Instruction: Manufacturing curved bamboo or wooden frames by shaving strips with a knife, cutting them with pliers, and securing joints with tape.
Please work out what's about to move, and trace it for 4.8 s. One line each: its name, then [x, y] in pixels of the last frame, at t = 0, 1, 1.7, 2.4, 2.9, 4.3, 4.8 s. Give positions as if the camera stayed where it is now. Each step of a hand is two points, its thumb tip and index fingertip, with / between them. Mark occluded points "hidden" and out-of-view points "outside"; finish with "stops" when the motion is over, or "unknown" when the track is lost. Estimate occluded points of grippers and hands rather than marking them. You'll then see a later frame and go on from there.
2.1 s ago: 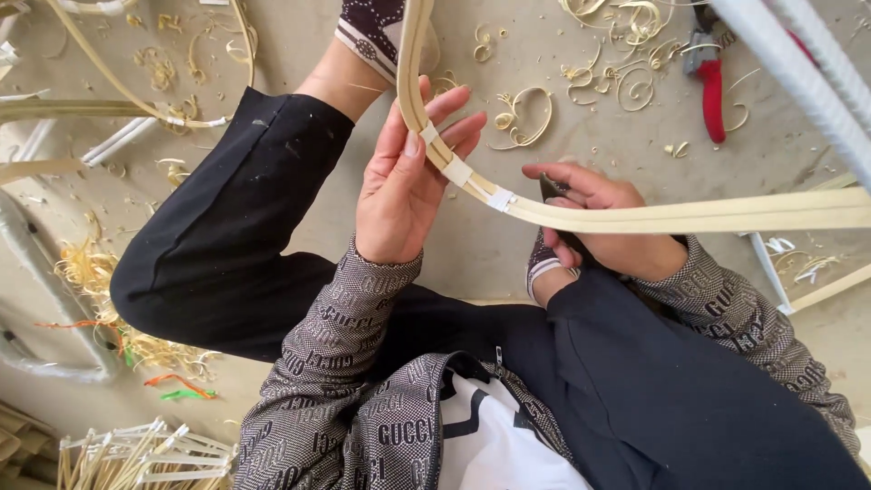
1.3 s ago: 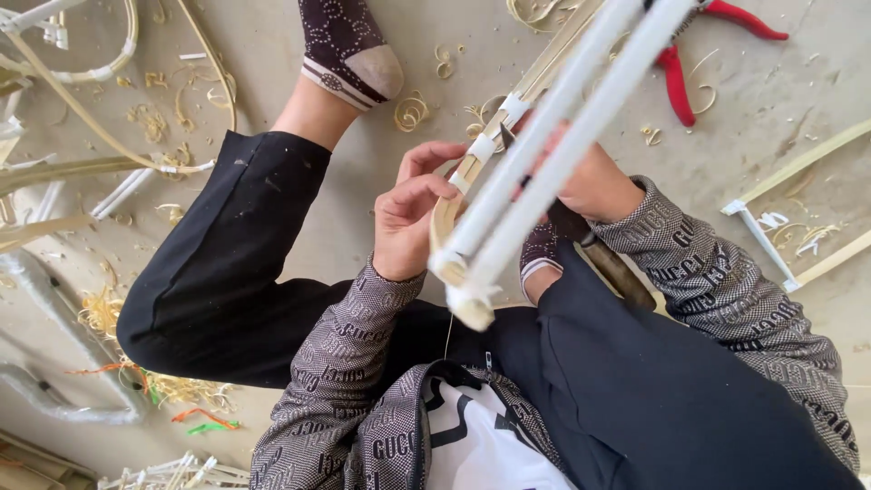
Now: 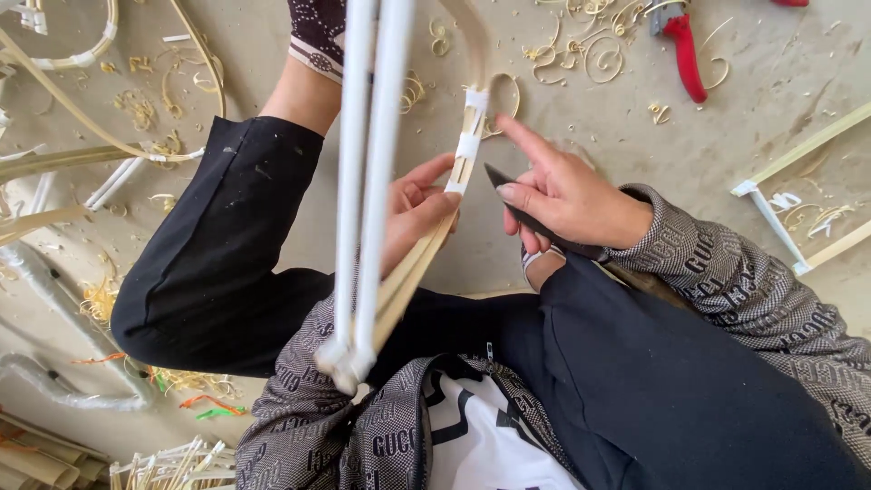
taped U-shaped bamboo frame: [429, 204] [455, 158] [398, 154] outside hidden hidden hidden
taped U-shaped bamboo frame: [817, 191] [817, 191] [817, 191] [817, 191] outside [476, 182] [478, 156]
wooden-handled knife: [578, 245] [603, 226] [527, 202] [576, 176] stops
left hand: [456, 199]/[460, 162] [389, 146]/[387, 127] [437, 198]/[451, 172] [399, 157]/[374, 104] [406, 159]/[398, 120] [384, 230]/[401, 187] [388, 138]/[392, 90]
right hand: [509, 185]/[497, 127] [536, 166]/[506, 126] [494, 206]/[482, 185] outside [808, 90]/[842, 83] [568, 120]/[567, 87] [553, 255]/[567, 201]

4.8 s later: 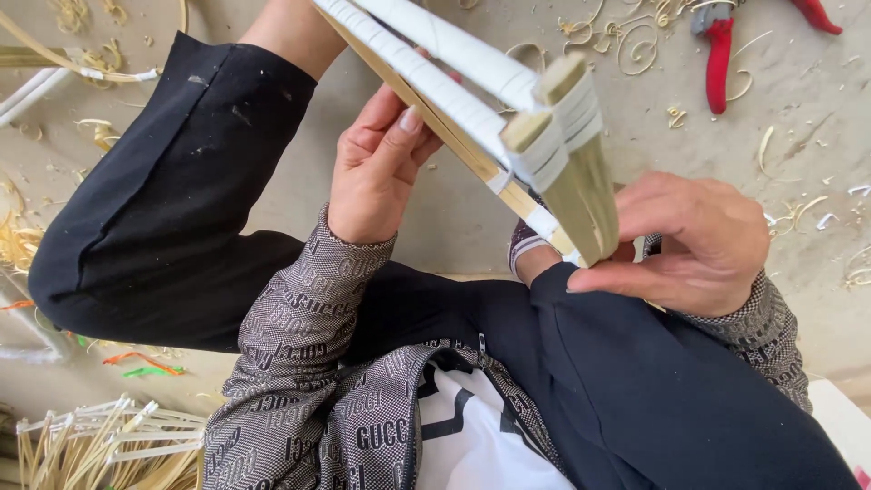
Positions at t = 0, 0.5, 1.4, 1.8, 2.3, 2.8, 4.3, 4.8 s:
taped U-shaped bamboo frame: [510, 157] [561, 202] [491, 187] [517, 185] [317, 79] [451, 131] [530, 164] [547, 235]
wooden-handled knife: [582, 195] [582, 195] [570, 155] [628, 218] [575, 237] [582, 212] [604, 270] [620, 236]
left hand: [410, 117]/[421, 66] [421, 155]/[469, 146] [433, 193]/[452, 159] [440, 190]/[463, 156] [433, 88]/[423, 61] [498, 151]/[493, 125] [468, 174]/[483, 170] [460, 226]/[469, 218]
right hand: [574, 273]/[604, 221] [663, 168]/[689, 124] [545, 163]/[540, 140] [596, 124]/[562, 80] [534, 178]/[508, 143] [537, 125]/[505, 118] [519, 206]/[501, 210] [566, 198]/[555, 132]

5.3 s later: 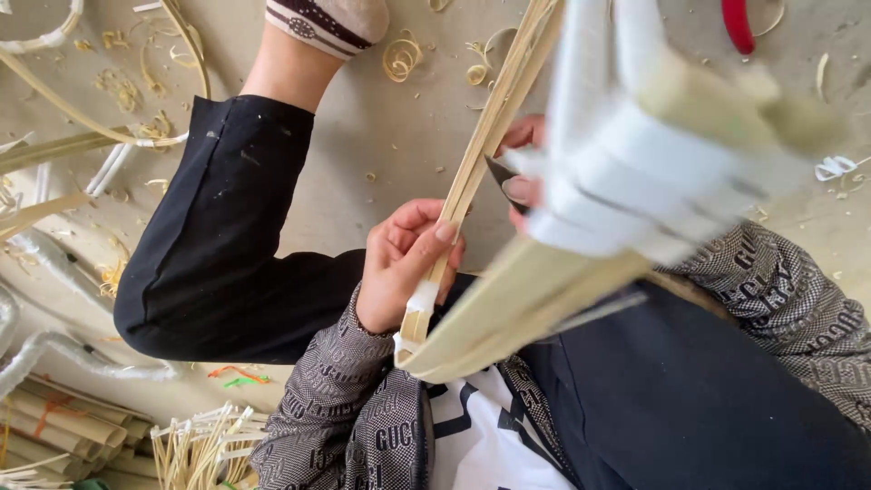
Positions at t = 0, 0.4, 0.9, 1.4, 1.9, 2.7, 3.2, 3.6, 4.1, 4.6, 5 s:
taped U-shaped bamboo frame: [558, 218] [513, 185] [538, 218] [512, 227] [549, 248] [495, 239] [503, 211] [583, 255] [529, 264] [482, 312] [474, 259]
wooden-handled knife: [524, 191] [617, 266] [494, 197] [515, 215] [542, 237] [530, 254] [628, 262] [562, 250] [543, 239] [635, 259] [624, 247]
left hand: [448, 223]/[460, 209] [445, 200]/[458, 180] [450, 216]/[472, 201] [444, 231]/[465, 208] [451, 188]/[474, 166] [450, 238]/[474, 212] [454, 258]/[469, 227] [477, 209]/[503, 201] [439, 276]/[463, 255] [413, 316]/[437, 298] [415, 297]/[437, 276]
right hand: [498, 201]/[478, 171] [501, 223]/[480, 204] [503, 211]/[483, 189] [497, 210]/[473, 182] [494, 208]/[477, 161] [495, 228]/[471, 215] [534, 211]/[515, 149] [509, 218]/[487, 165] [521, 210]/[508, 190] [552, 178]/[528, 144] [549, 184]/[560, 134]

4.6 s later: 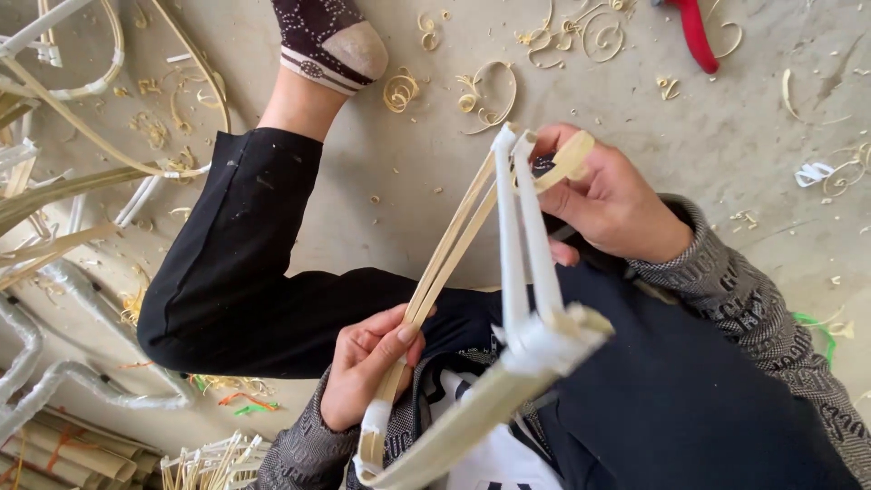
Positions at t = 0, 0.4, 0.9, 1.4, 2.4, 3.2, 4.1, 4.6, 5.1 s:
taped U-shaped bamboo frame: [476, 320] [469, 269] [392, 210] [355, 107] [458, 163] [559, 237] [573, 237] [555, 227] [538, 237]
wooden-handled knife: [619, 268] [611, 256] [544, 152] [617, 256] [630, 192] [532, 255] [526, 273] [549, 268] [533, 272]
left hand: [410, 325]/[433, 306] [412, 306]/[433, 286] [419, 276]/[443, 264] [398, 147]/[379, 111] [413, 194]/[438, 168] [447, 146]/[475, 131] [433, 182]/[458, 171] [432, 200]/[454, 191] [412, 234]/[436, 233]
right hand: [540, 192]/[518, 160] [538, 197]/[548, 149] [521, 159]/[507, 112] [540, 201]/[529, 140] [598, 128]/[574, 115] [493, 227]/[470, 161] [484, 247]/[453, 194] [493, 237]/[471, 194] [483, 250]/[465, 224]

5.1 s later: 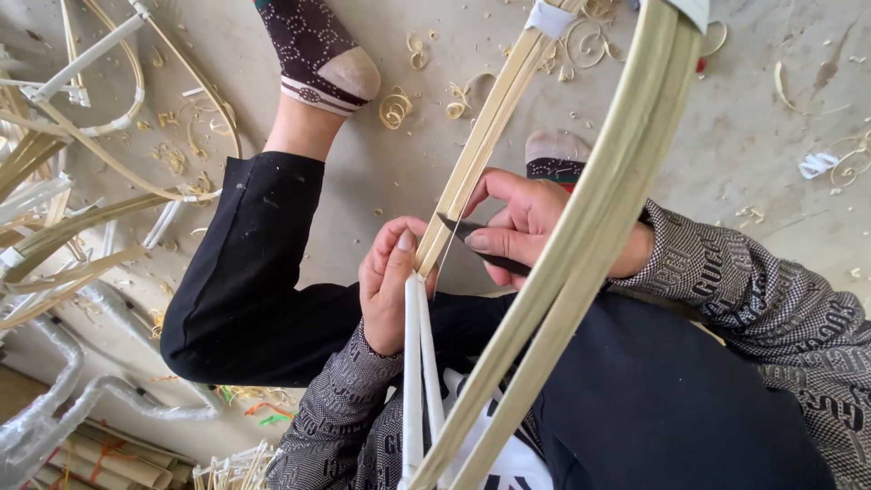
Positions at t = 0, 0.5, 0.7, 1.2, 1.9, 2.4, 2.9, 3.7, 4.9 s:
taped U-shaped bamboo frame: [531, 231] [473, 289] [464, 271] [506, 273] [441, 295] [465, 310] [445, 324] [453, 272] [430, 222]
wooden-handled knife: [524, 265] [566, 263] [571, 252] [547, 265] [555, 256] [545, 269] [531, 267] [540, 198] [598, 246]
left hand: [405, 239]/[429, 236] [384, 304]/[403, 299] [398, 281]/[423, 270] [433, 251]/[462, 235] [413, 303]/[437, 286] [416, 307]/[444, 293] [406, 327]/[434, 314] [417, 289]/[448, 268] [452, 209]/[467, 177]
right hand: [471, 247]/[454, 224] [501, 222]/[489, 188] [502, 207]/[488, 197] [481, 237]/[455, 211] [489, 223]/[467, 211] [491, 239]/[475, 245] [498, 238]/[472, 237] [503, 210]/[491, 151] [490, 189]/[465, 159]

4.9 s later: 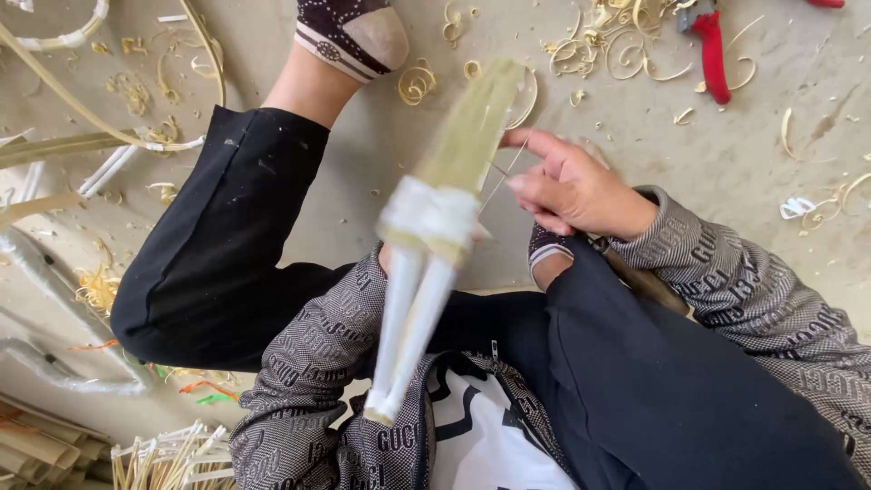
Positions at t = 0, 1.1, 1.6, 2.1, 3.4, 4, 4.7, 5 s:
taped U-shaped bamboo frame: [442, 211] [457, 289] [462, 262] [417, 211] [398, 178] [465, 148] [455, 134] [479, 135]
wooden-handled knife: [612, 256] [607, 246] [607, 247] [586, 243] [655, 175] [645, 128] [603, 113] [605, 119]
left hand: [470, 200]/[485, 173] [463, 213]/[476, 185] [474, 207]/[498, 179] [453, 180]/[462, 156] [450, 167]/[461, 143] [477, 237]/[495, 213] [480, 201]/[492, 171] [470, 198]/[483, 192]
right hand: [517, 185]/[492, 153] [511, 183]/[493, 183] [508, 180]/[491, 187] [520, 193]/[487, 154] [614, 106]/[613, 45] [522, 121]/[515, 114] [584, 97]/[591, 81] [590, 116]/[601, 91]

